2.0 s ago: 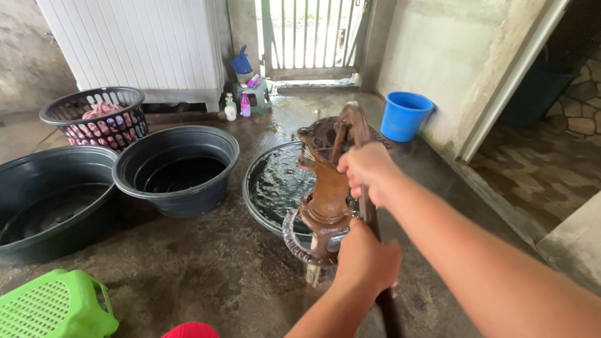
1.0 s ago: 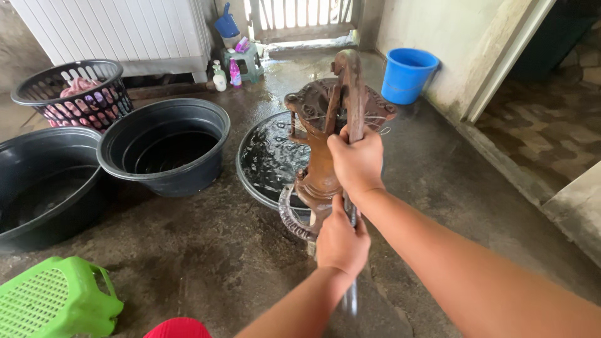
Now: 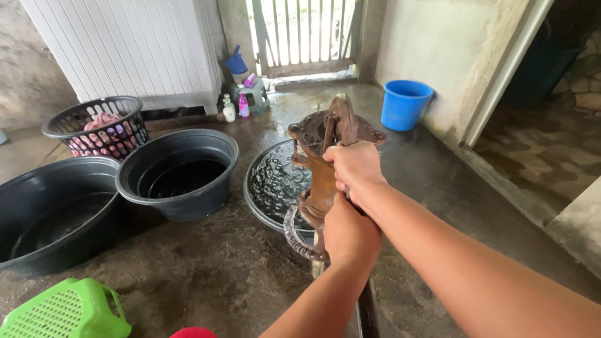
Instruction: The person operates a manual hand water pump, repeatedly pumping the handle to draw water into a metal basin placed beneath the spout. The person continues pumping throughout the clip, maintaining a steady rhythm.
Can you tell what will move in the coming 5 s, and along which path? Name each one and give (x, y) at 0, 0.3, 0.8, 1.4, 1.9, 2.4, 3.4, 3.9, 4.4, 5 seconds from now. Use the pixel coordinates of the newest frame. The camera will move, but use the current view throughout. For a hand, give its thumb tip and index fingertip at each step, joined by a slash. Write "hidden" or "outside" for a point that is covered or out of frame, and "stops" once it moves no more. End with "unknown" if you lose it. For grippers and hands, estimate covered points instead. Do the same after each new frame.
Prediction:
rusty metal pump handle: (354, 202) (356, 197) (345, 182) (354, 213) (354, 204) (350, 197) (359, 203) (354, 210) (346, 196) (353, 203)
left hand: (375, 206)/(352, 201) (371, 202)/(356, 195) (358, 201)/(344, 198) (365, 220)/(355, 221) (369, 207)/(357, 208) (363, 214)/(348, 203) (393, 225)/(363, 224) (369, 213)/(358, 212) (354, 220)/(340, 208) (376, 231)/(360, 229)
right hand: (326, 154)/(336, 156) (329, 148)/(340, 157) (330, 161)/(337, 166) (327, 168)/(339, 165) (323, 147)/(332, 154) (326, 155)/(339, 161) (325, 154)/(336, 160) (326, 148)/(337, 159) (329, 165)/(339, 170) (324, 163)/(334, 163)

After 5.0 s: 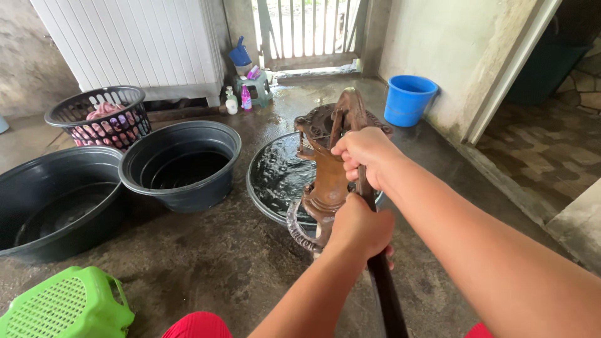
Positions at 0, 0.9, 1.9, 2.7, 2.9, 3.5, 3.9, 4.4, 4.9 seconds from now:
rusty metal pump handle: (364, 188) (357, 183) (364, 197) (355, 182) (352, 176) (359, 195) (363, 201) (354, 181) (349, 186)
left hand: (387, 215)/(371, 214) (365, 206)/(349, 195) (378, 221)/(358, 207) (360, 211)/(346, 196) (359, 207)/(342, 198) (384, 234)/(363, 230) (375, 222)/(368, 222) (355, 217)/(343, 204) (358, 235)/(334, 218)

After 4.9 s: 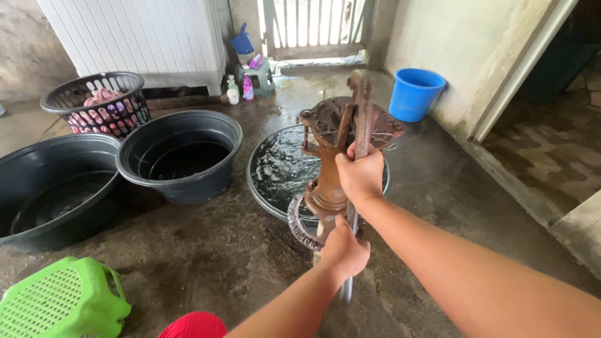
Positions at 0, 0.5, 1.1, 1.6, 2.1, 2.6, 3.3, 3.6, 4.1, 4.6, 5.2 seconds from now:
rusty metal pump handle: (357, 190) (372, 208) (367, 198) (357, 182) (365, 209) (370, 211) (362, 195) (356, 182) (353, 203) (369, 211) (363, 205)
left hand: (364, 241)/(340, 221) (388, 243)/(378, 235) (375, 229)/(366, 230) (361, 224)/(342, 212) (393, 253)/(375, 258) (388, 235)/(376, 234) (368, 226)/(356, 217) (356, 218)/(342, 204) (359, 241)/(344, 235) (387, 248)/(372, 243) (372, 235)/(362, 236)
right hand: (340, 153)/(348, 158) (344, 142)/(353, 144) (344, 142)/(358, 155) (342, 155)/(352, 159) (339, 153)/(352, 155) (342, 145)/(355, 149) (342, 150)/(354, 158) (340, 157)/(349, 162) (338, 159)/(349, 157) (342, 149)/(354, 157) (342, 151)/(353, 159)

